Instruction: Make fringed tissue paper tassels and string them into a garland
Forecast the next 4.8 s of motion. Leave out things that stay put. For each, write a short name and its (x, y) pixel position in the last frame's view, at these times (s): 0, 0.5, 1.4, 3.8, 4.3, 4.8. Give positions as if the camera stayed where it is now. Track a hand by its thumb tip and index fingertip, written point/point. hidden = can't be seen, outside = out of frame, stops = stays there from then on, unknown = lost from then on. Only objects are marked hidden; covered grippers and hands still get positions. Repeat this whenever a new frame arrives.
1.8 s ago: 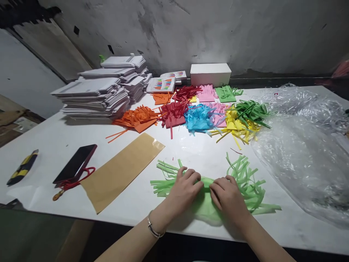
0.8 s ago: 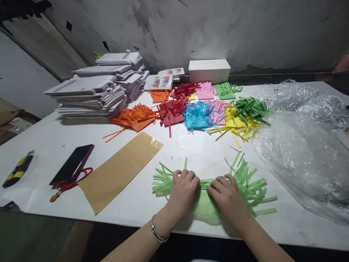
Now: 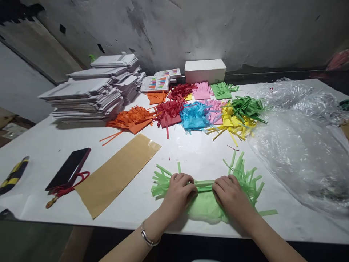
light green fringed tissue sheet: (204, 186) (207, 184) (220, 172) hidden outside (292, 249)
left hand: (194, 188)/(197, 193) (193, 186)/(197, 190) (205, 204)/(211, 200) (318, 190)/(326, 201) outside/(336, 208) (290, 238)/(279, 237)
right hand: (215, 187)/(214, 193) (216, 183)/(215, 187) (238, 155)/(234, 155) unknown

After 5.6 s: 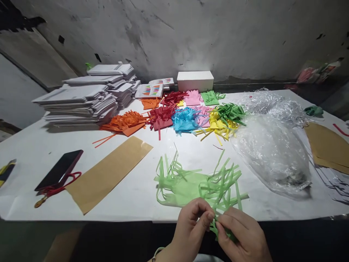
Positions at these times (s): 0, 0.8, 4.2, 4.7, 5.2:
light green fringed tissue sheet: (216, 224) (224, 226) (123, 154) stops
light green fringed tissue sheet: (191, 188) (191, 188) (198, 193) (200, 182) (196, 190)
left hand: (213, 212)/(212, 221) (218, 216)/(217, 223) (188, 203)/(194, 197) unknown
right hand: (222, 222)/(218, 230) (226, 221)/(222, 227) (217, 198)/(210, 190) (207, 200)/(203, 199) (208, 205)/(207, 206)

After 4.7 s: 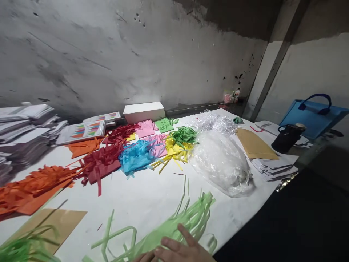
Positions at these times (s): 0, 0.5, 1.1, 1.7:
light green fringed tissue sheet: (164, 234) (158, 252) (157, 247) (155, 259)
right hand: (171, 258)/(167, 260) outside (167, 228)/(173, 222) outside

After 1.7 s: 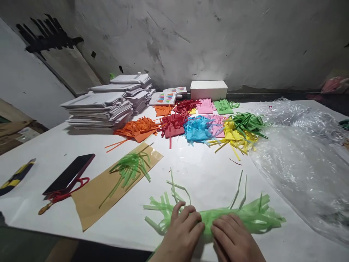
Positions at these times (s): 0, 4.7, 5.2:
light green fringed tissue sheet: (210, 220) hidden outside
left hand: (199, 226)/(206, 230) (322, 206)/(325, 219) outside/(326, 261)

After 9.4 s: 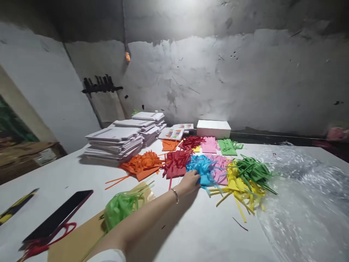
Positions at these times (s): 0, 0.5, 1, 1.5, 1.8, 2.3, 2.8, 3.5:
yellow fringed tissue paper: (240, 185) (240, 185) (238, 178) (236, 181) (235, 178) (234, 176) (234, 179) (235, 179)
left hand: (202, 184)/(201, 179) (198, 182)/(202, 180) (233, 174)/(231, 172) (234, 178)/(233, 178) stops

